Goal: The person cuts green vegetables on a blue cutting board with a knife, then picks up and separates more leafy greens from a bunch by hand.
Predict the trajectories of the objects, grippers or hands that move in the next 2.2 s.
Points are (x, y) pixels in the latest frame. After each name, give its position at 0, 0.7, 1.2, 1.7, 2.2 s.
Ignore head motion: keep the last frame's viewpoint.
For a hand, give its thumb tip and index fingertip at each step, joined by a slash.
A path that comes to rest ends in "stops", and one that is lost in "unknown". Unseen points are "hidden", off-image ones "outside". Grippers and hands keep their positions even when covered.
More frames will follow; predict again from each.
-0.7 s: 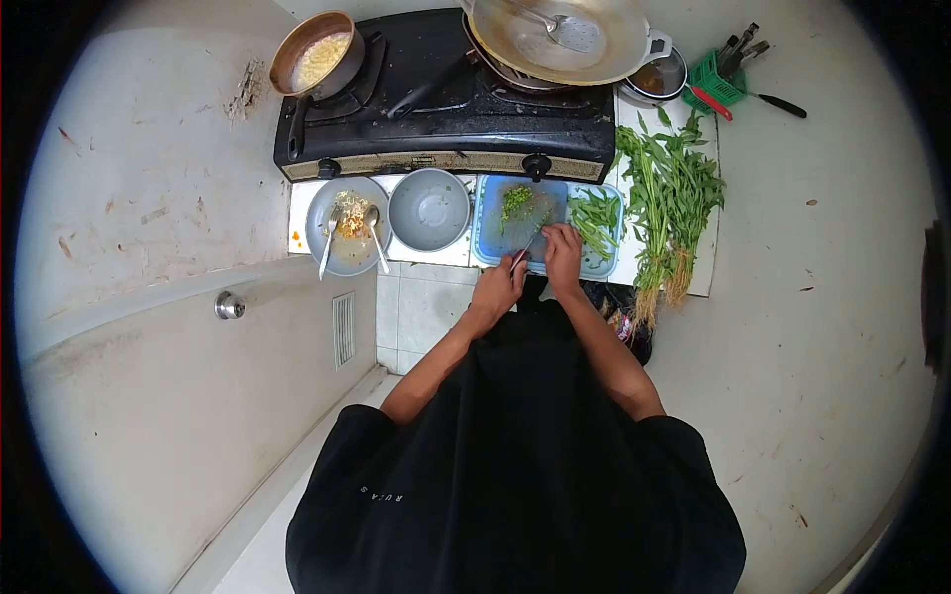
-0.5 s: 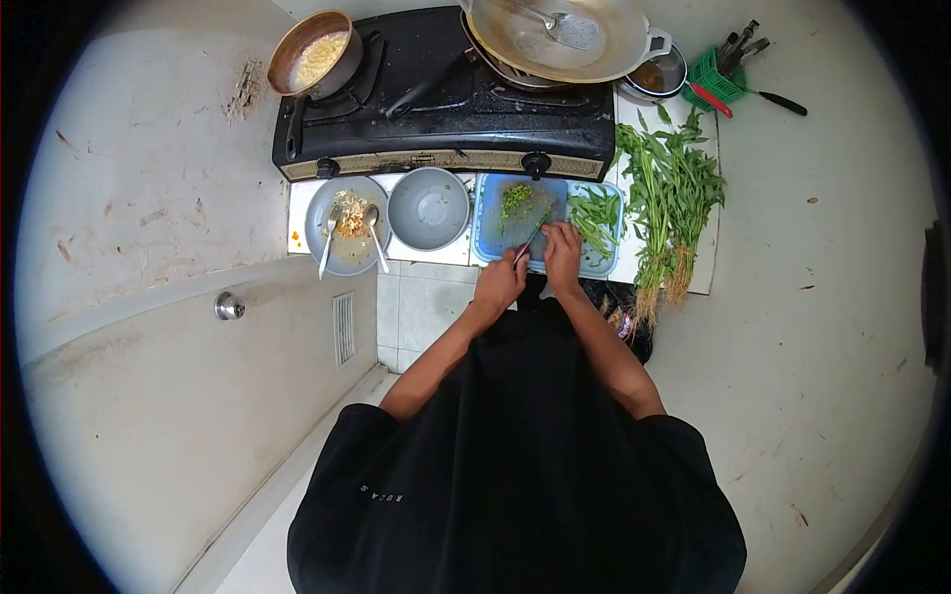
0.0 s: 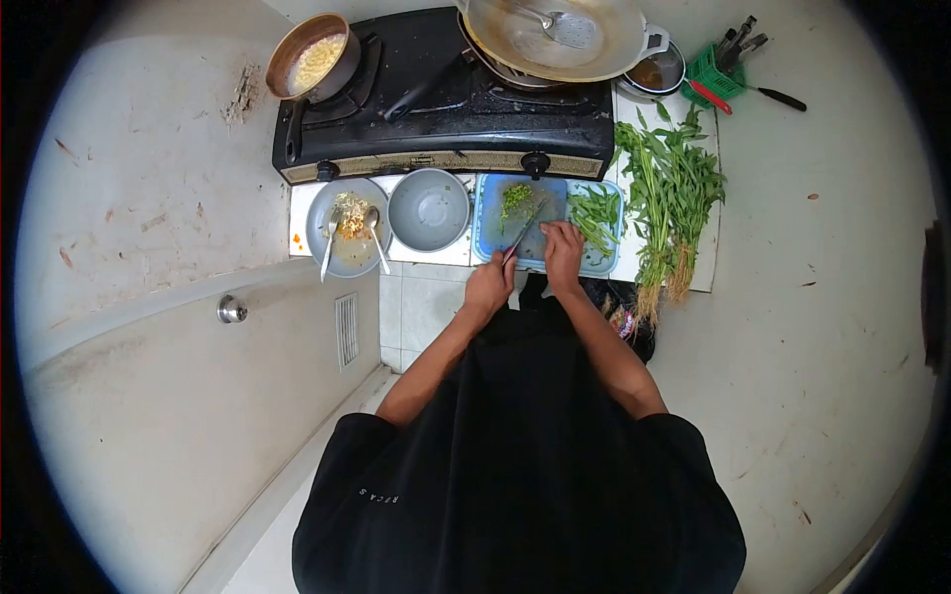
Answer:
left hand: (513, 257)/(500, 258) (519, 256)/(506, 259) (510, 260)/(498, 262) (515, 250)/(503, 254) (526, 240)/(513, 240)

